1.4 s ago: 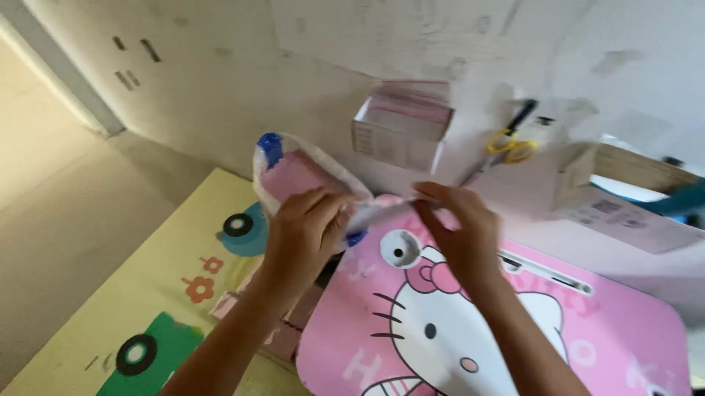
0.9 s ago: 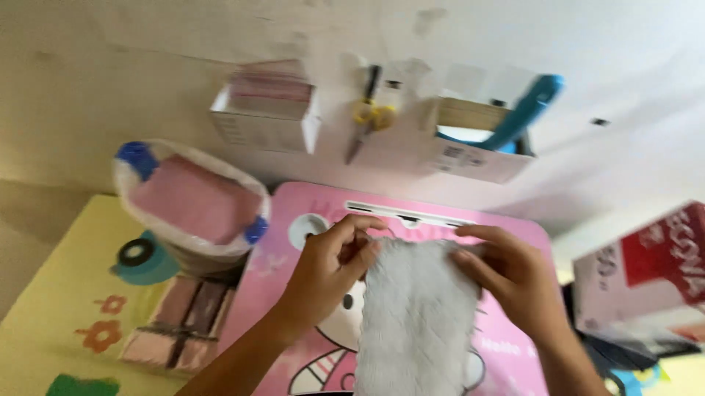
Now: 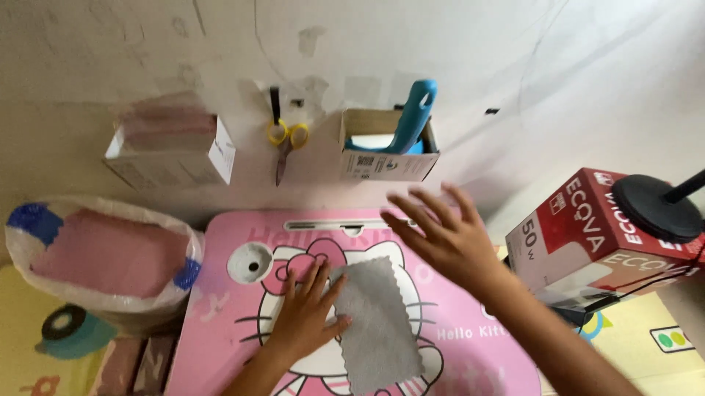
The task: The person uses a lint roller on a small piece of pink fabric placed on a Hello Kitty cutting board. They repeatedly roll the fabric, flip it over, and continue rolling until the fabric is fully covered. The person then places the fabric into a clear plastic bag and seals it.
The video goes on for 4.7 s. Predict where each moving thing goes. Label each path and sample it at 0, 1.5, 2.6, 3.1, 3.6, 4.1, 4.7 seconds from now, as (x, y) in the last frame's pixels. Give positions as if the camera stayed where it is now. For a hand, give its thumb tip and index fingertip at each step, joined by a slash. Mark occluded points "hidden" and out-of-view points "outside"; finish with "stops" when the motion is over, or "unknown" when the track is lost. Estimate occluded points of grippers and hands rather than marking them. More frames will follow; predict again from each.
blue-handled lint roller: (401, 141) (413, 372) hidden (379, 271) outside (362, 330) (400, 378)
left hand: (351, 318)/(345, 273) (343, 306)/(338, 271) (333, 298)/(336, 275) (332, 300)/(332, 274) (332, 300)/(332, 274) (328, 294)/(331, 273) (334, 301)/(331, 274)
right hand: (393, 225)/(380, 210) outside/(431, 384) unknown

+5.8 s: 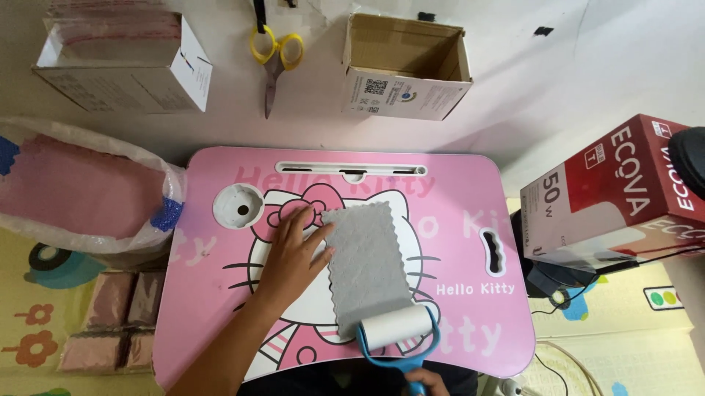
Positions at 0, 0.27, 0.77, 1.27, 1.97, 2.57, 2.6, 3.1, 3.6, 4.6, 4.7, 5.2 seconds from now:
blue-handled lint roller: (401, 343) (390, 277) (381, 239) (374, 245) (365, 253) (388, 290) (387, 278) (376, 233) (407, 339) (435, 29) (424, 41) (419, 60)
left hand: (332, 247)/(332, 224) (333, 249)/(332, 224) (332, 249)/(330, 225) (332, 248)/(331, 223) (309, 237)/(319, 215) (330, 247)/(329, 227) stops
right hand: (415, 390)/(406, 372) (397, 314)/(385, 299) (391, 270)/(378, 258) unknown

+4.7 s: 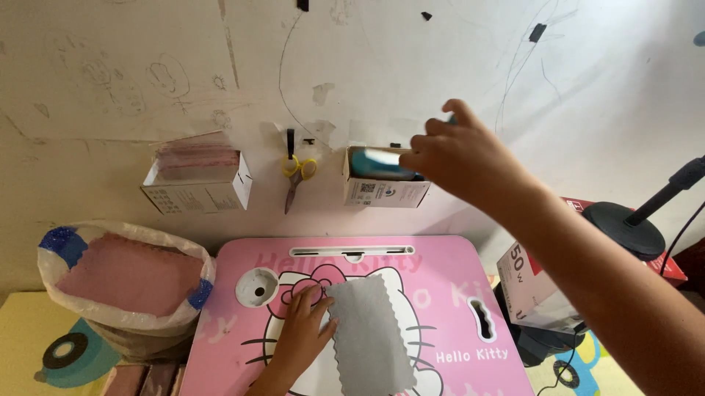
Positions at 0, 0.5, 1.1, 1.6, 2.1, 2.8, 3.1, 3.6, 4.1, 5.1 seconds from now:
pink and gray scalloped cloth: (371, 335) (371, 335) (375, 339) (371, 339) (369, 328) (374, 340) (374, 347) (373, 349) (373, 350) (365, 337)
left hand: (336, 319)/(334, 299) (336, 320)/(334, 300) (335, 309)/(334, 286) (335, 294)/(331, 287) (336, 277)/(339, 276) (332, 351)/(347, 343) (334, 370)/(350, 368) (336, 375)/(347, 374) (331, 381)/(345, 379) (327, 326)/(335, 312)
right hand: (434, 161)/(419, 167) (379, 189)/(363, 195) (392, 307)/(382, 295) (385, 287)/(383, 278) (394, 275)/(387, 267) (413, 352)/(407, 341) (416, 369)/(409, 359) (415, 374)/(407, 365) (416, 376)/(407, 364) outside/(349, 380)

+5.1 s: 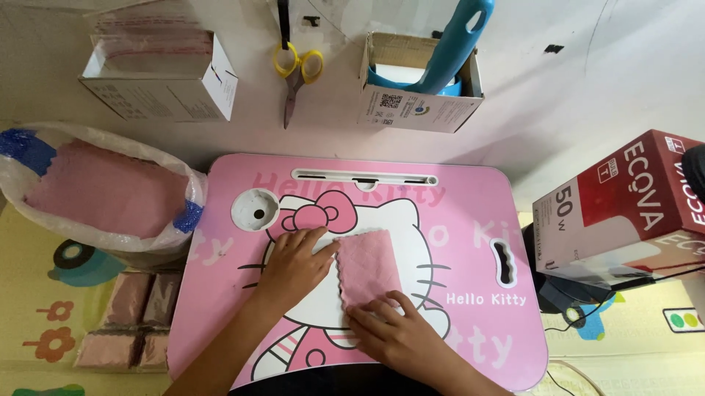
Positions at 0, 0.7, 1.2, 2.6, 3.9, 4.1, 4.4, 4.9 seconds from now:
blue-handled lint roller: (427, 80) (425, 66) (414, 62) (401, 317) (377, 284) (366, 284) (409, 317) (364, 248)
left hand: (327, 256)/(336, 243) (331, 260)/(338, 240) (329, 258)/(334, 239) (344, 287)/(337, 239) (334, 272)/(336, 236) (332, 267)/(337, 235) (340, 282)/(338, 240) (341, 292)/(324, 221)
right hand: (351, 338)/(346, 319) (420, 84)/(413, 95) (443, 48)/(437, 82) (421, 356)/(411, 334) (411, 296)/(390, 291) (399, 295)/(381, 290) (441, 345)/(423, 328) (381, 273)/(371, 257)

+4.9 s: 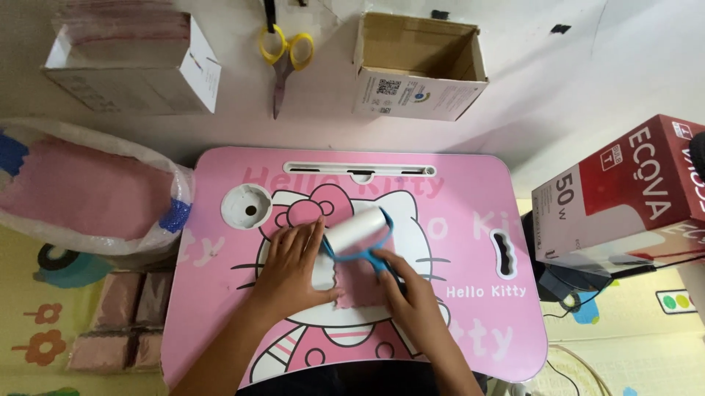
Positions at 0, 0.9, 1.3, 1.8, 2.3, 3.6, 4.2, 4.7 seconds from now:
blue-handled lint roller: (363, 243) (393, 268) (394, 263) (407, 302) (383, 284) (397, 296) (392, 285) (398, 268)
left hand: (342, 290)/(322, 218) (342, 292)/(341, 238) (342, 293)/(339, 238) (341, 290)/(341, 239) (328, 266)/(338, 241) (342, 296)/(332, 227) (341, 297)/(338, 233) (341, 295)/(341, 240)
right hand: (384, 273)/(372, 255) (399, 306)/(388, 289) (406, 300)/(392, 286) (443, 324)/(426, 323) (421, 297)/(403, 300) (423, 327)/(407, 321) (413, 321)/(397, 314) (405, 305)/(394, 284)

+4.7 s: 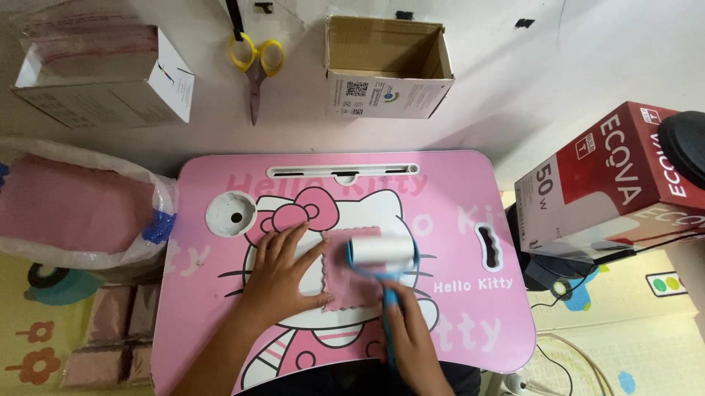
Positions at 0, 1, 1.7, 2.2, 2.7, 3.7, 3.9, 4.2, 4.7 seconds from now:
blue-handled lint roller: (384, 265) (379, 251) (397, 289) (356, 256) (405, 295) (435, 302) (454, 278) (466, 274) (471, 273)
left hand: (331, 296)/(327, 241) (332, 296)/(327, 240) (332, 298)/(326, 238) (332, 300)/(311, 228) (331, 296)/(329, 242) (322, 262)/(331, 237) (346, 266)/(363, 247) (371, 257)/(378, 264) (360, 250)/(372, 259)
right hand: (392, 302)/(381, 281) (393, 287)/(378, 270) (425, 319)/(408, 312) (386, 277)/(369, 274) (445, 306)/(429, 311) (472, 326)/(459, 325) (476, 320)/(464, 308) (475, 315)/(468, 301) (479, 312)/(472, 297)

